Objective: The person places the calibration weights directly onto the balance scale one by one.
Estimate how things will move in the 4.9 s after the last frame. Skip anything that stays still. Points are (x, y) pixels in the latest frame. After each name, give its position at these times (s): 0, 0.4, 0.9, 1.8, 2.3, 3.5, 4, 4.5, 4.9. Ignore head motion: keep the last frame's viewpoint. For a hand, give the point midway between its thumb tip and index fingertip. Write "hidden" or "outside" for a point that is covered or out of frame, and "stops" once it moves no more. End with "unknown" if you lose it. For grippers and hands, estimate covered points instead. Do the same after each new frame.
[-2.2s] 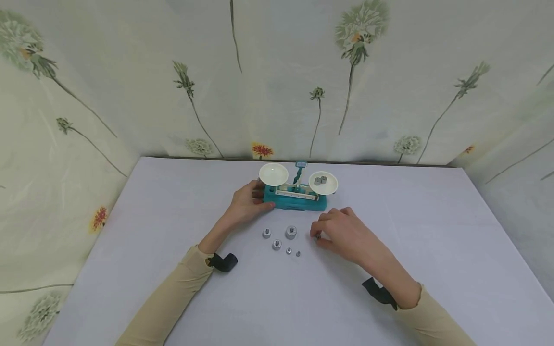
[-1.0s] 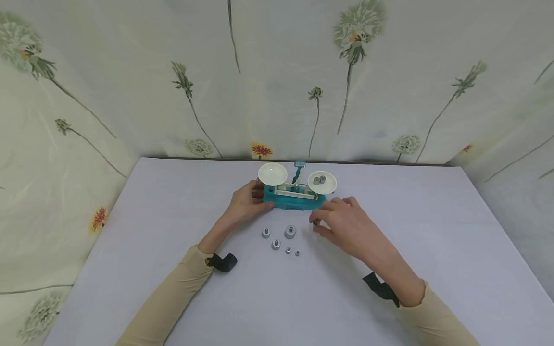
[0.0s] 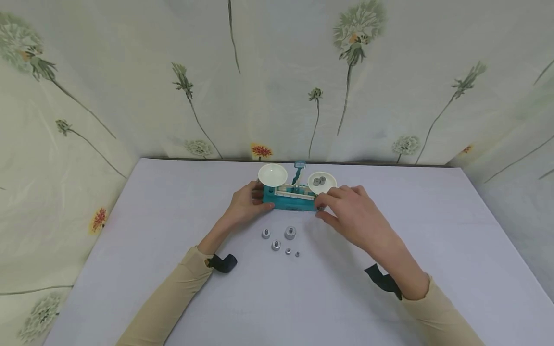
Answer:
small silver calibration weight: (320, 207) (322, 196) (324, 190) (322, 185) (320, 185) hidden (319, 187) stops
right hand: (327, 212) (329, 200) (330, 194) (328, 188) (326, 188) (318, 204) (314, 213) (306, 227) (304, 230)

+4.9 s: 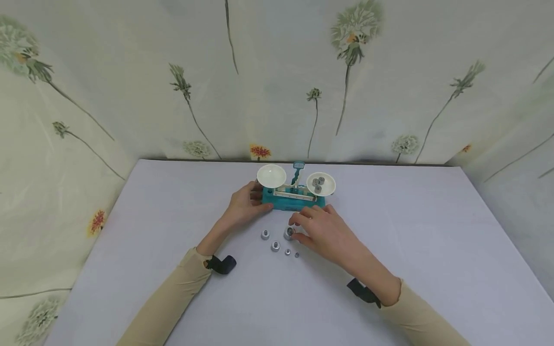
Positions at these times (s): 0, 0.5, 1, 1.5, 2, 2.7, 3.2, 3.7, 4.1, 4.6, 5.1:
large silver calibration weight: (289, 233) (289, 233) (289, 232) (290, 233) (289, 233) (293, 233) (298, 228) (303, 221) (307, 217) (314, 209) (318, 204)
right hand: (303, 231) (300, 233) (298, 232) (297, 235) (297, 235) (302, 234) (306, 229) (312, 222) (316, 216) (323, 208) (326, 207)

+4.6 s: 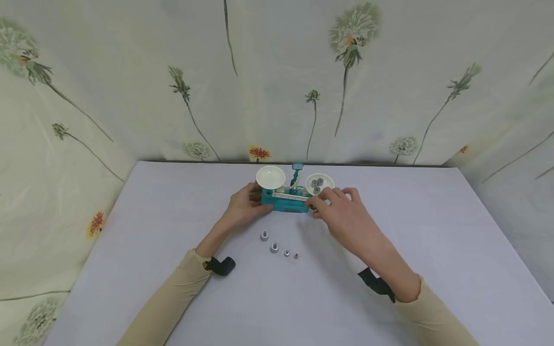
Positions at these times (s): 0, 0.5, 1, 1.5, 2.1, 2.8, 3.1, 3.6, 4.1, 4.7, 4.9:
large silver calibration weight: (313, 210) (317, 205) (322, 200) (325, 195) (329, 189) (328, 186) stops
right hand: (322, 209) (325, 208) (329, 203) (332, 198) (337, 192) (336, 187) stops

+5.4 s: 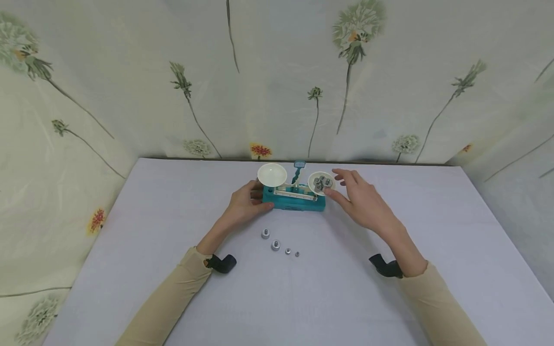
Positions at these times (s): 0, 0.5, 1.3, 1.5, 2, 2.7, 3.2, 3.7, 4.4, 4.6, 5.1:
left hand: (279, 194) (279, 193) (278, 193) (278, 192) (276, 192) (275, 197) (279, 213) (281, 222) (282, 227) (282, 228) (282, 232)
right hand: (339, 181) (336, 194) (332, 196) stops

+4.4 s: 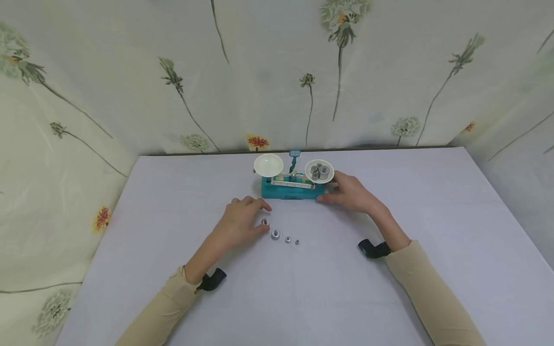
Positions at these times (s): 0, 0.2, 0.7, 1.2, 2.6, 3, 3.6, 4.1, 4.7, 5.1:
medium silver calibration weight: (264, 222) (264, 222) (264, 222) (264, 222) (262, 215) (260, 206) (256, 196) (254, 188) (257, 174) (258, 168)
left hand: (280, 218) (280, 218) (281, 223) (281, 224) (276, 216) (276, 208) (273, 200) (271, 190) (272, 176) (273, 171)

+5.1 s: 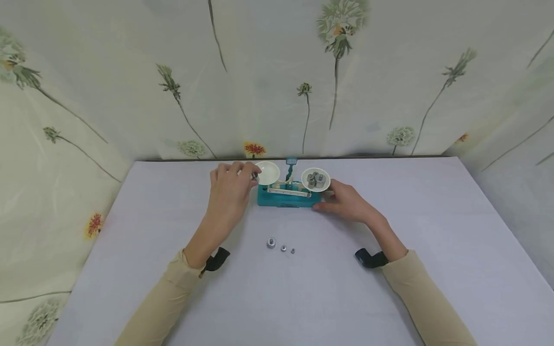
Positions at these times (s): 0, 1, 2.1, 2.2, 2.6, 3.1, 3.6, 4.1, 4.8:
left hand: (270, 178) (273, 169) (273, 170) (272, 171) (271, 178) (270, 188) (275, 199) (279, 205) (282, 215)

